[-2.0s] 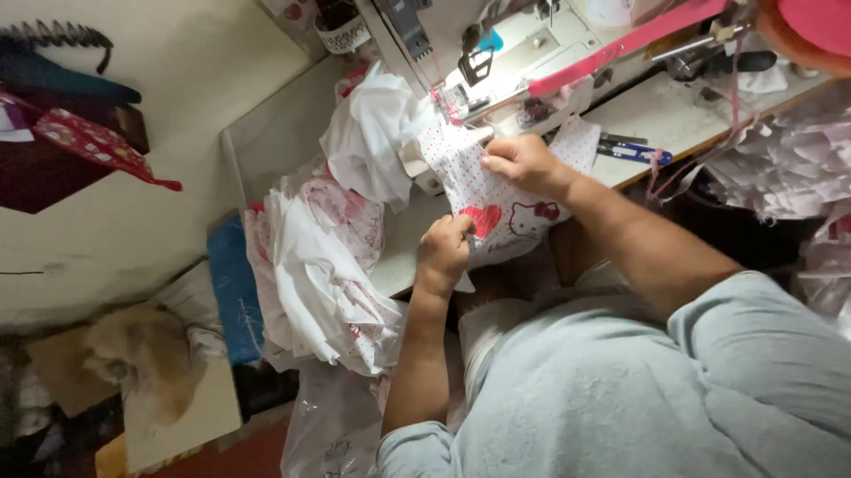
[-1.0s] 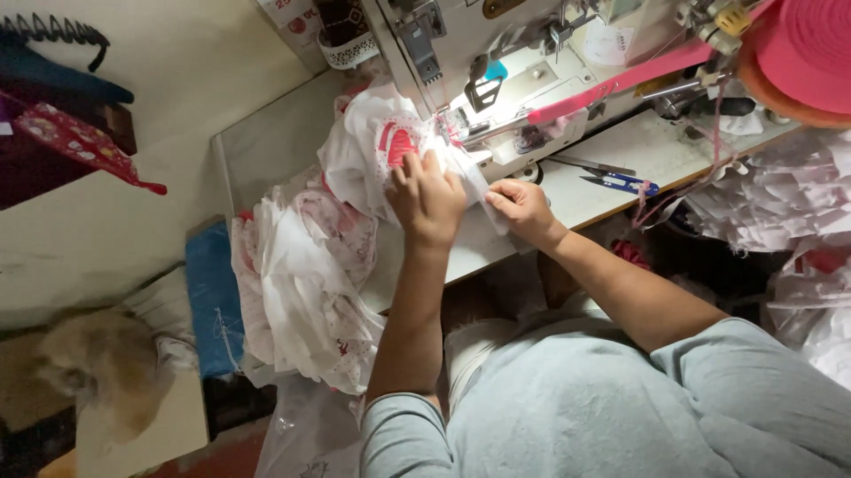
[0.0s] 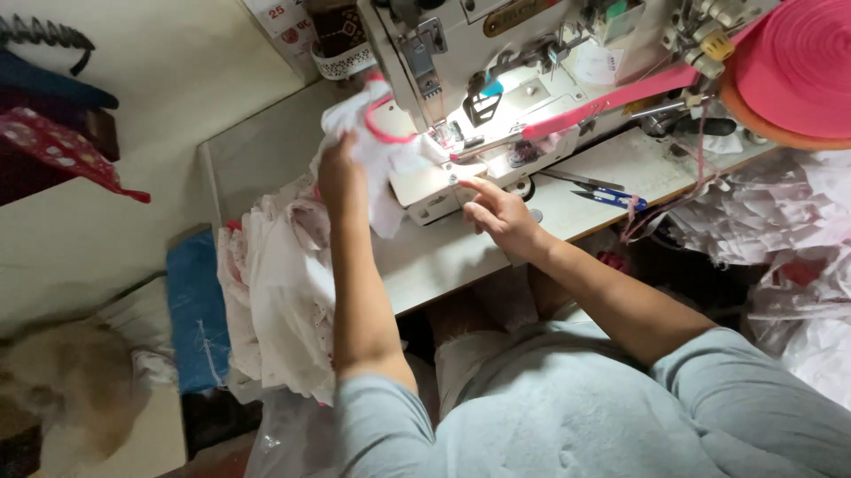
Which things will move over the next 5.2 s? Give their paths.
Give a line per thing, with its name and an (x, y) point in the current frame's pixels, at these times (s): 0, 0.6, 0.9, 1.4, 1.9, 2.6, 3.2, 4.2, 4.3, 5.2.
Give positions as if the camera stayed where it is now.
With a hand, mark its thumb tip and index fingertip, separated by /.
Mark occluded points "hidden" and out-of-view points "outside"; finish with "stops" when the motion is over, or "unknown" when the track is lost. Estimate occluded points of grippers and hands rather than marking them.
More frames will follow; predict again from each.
white dotted Hello Kitty top: (375, 149) (492, 222) (397, 259) (396, 238) (447, 230) (459, 200) (441, 189) (434, 216) (430, 215) (371, 159)
left hand: (348, 158)/(353, 137) (440, 295)/(445, 288) (420, 288)/(426, 268) (405, 222)/(408, 216) (444, 197)/(445, 171) (436, 187)/(427, 166) (395, 145)/(398, 120) (427, 232)/(441, 225) (422, 223)/(435, 213) (286, 270)/(265, 246)
right hand: (469, 204)/(457, 183) (570, 192)/(563, 198) (386, 243)/(356, 221) (433, 268)/(433, 257) (502, 221)/(499, 227) (499, 211)/(502, 217) (488, 230)/(487, 237) (485, 212)/(476, 190) (482, 204)/(470, 185) (380, 256)/(367, 226)

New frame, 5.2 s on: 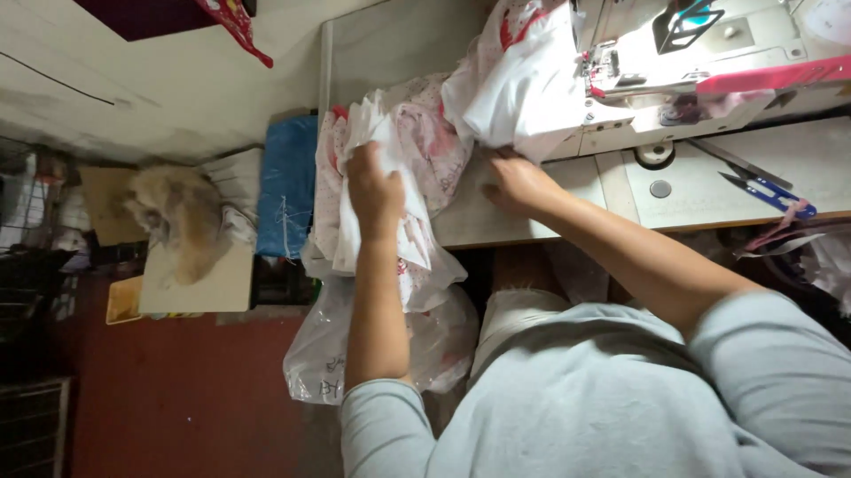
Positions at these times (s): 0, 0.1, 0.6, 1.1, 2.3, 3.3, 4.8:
white dotted Hello Kitty top: (399, 199) (397, 204) (400, 199) (399, 204) (343, 224) (536, 203) (566, 127)
left hand: (390, 175)/(379, 145) (377, 176)/(364, 156) (371, 156)/(372, 160) (379, 149)/(366, 141) (199, 174)/(184, 175) (583, 133)/(588, 113) (518, 90)/(507, 62)
right hand: (485, 188)/(481, 153) (457, 160)/(452, 125) (435, 187)/(434, 146) (395, 155)/(412, 98) (373, 207)/(378, 208) (632, 213)/(620, 214) (605, 176)/(600, 179)

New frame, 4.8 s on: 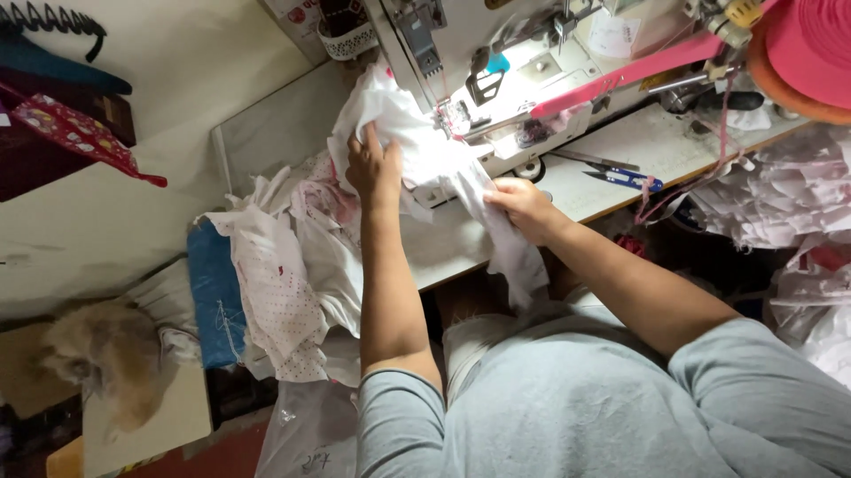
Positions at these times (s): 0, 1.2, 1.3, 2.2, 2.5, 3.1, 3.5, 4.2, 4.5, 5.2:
white dotted Hello Kitty top: (439, 166) (458, 174) (464, 179) (461, 211) (451, 186) (457, 183) (459, 193) (416, 146) (418, 144) (391, 112)
left hand: (391, 146)/(373, 125) (496, 241)/(484, 204) (509, 242)/(498, 209) (432, 257)/(440, 247) (477, 257)/(475, 234) (487, 264)/(498, 246) (454, 251)/(471, 235) (415, 141)/(415, 137) (428, 156)/(430, 134) (393, 114)/(396, 83)
right hand: (483, 199)/(480, 202) (553, 245)/(536, 255) (540, 249)/(525, 261) (629, 166)/(621, 167) (483, 194)/(488, 184) (486, 186)/(486, 190) (507, 199)/(506, 208) (489, 182)/(485, 184) (483, 173)/(477, 152) (471, 165)/(459, 150)

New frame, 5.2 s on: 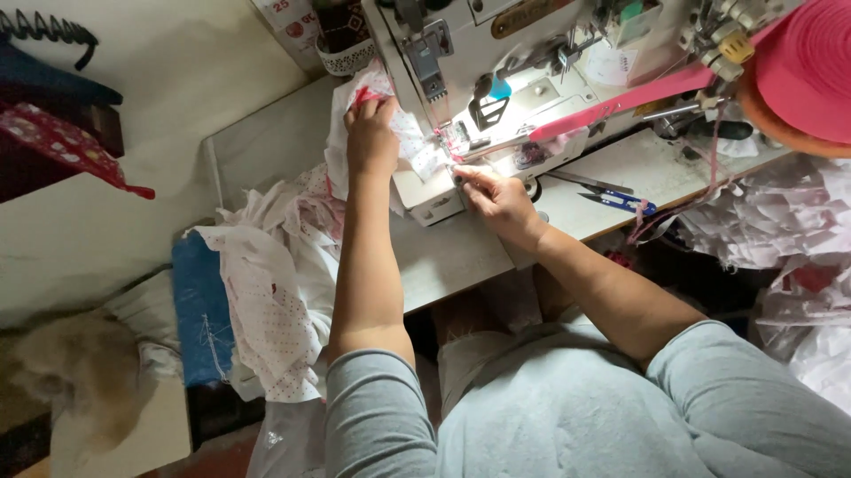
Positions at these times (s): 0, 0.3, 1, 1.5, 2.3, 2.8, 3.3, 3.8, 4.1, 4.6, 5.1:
white dotted Hello Kitty top: (386, 133) (376, 138) (498, 213) (494, 227) (371, 283) (426, 251) (440, 263) (447, 249) (453, 239) (453, 228) (434, 209)
left hand: (387, 134)/(391, 104) (360, 166)/(361, 138) (409, 273)/(411, 266) (386, 261)/(399, 260) (425, 298)/(423, 280) (442, 237)/(446, 237) (438, 209)/(430, 186) (459, 189)/(432, 163) (441, 186)/(430, 156) (426, 154)/(426, 137) (464, 268)/(450, 265)
right hand: (465, 188)/(453, 173) (480, 202)/(465, 182) (578, 190)/(594, 205) (581, 208)/(577, 210) (369, 282)/(345, 270) (461, 272)/(472, 260) (480, 253)/(480, 259) (515, 208)/(520, 215) (510, 206)/(514, 212) (493, 224)/(496, 230) (490, 231)/(494, 240)

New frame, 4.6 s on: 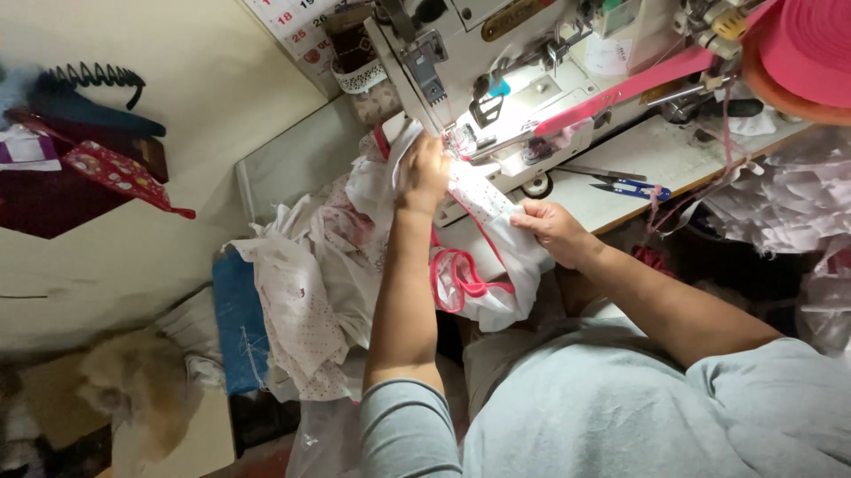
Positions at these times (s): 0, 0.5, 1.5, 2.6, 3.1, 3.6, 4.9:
white dotted Hello Kitty top: (472, 226) (453, 207) (445, 220) (389, 168) (380, 175) (376, 158) (376, 158)
white dotted top with red heart: (295, 312) (295, 312) (295, 312) (304, 305) (341, 279) (343, 287) (462, 242)
left hand: (442, 156)/(440, 140) (484, 262)/(470, 260) (465, 246)/(473, 227) (303, 261)/(251, 259) (428, 318)/(420, 311) (298, 274)/(291, 267) (429, 204)/(432, 183)
right hand: (509, 217)/(513, 223) (508, 226)/(512, 234) (503, 210)/(493, 189) (402, 252)/(377, 217) (415, 257)/(395, 223) (354, 272)/(350, 264) (512, 250)/(504, 253)

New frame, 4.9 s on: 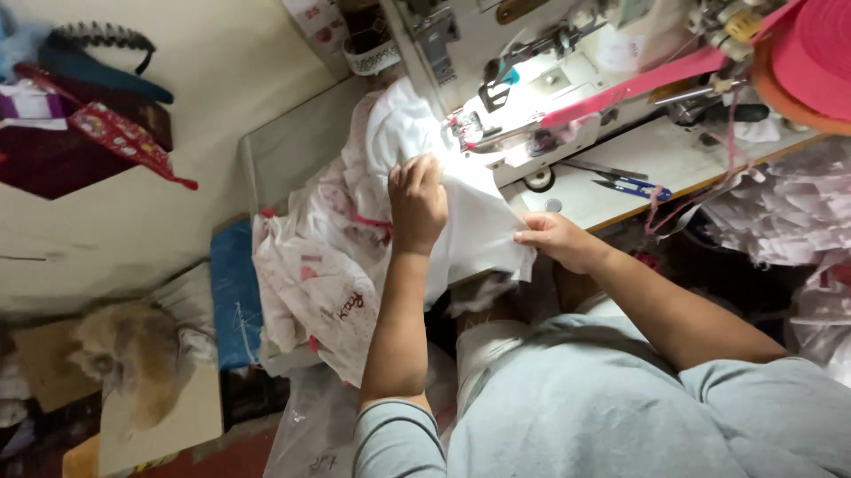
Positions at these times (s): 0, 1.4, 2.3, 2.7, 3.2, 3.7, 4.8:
white dotted top with red heart: (465, 226) (477, 235) (472, 228) (475, 217) (461, 192) (476, 190) (488, 232)
left hand: (436, 185)/(441, 163) (486, 185)/(491, 166) (477, 189)/(465, 164) (477, 172)/(456, 146) (433, 220)/(413, 213) (434, 172)/(421, 155) (485, 262)/(478, 258)
right hand: (515, 237)/(507, 240) (514, 242)/(510, 243) (519, 236)/(517, 243) (518, 218)/(518, 224) (517, 217)/(521, 227) (484, 184)/(487, 193) (488, 190)/(490, 183)

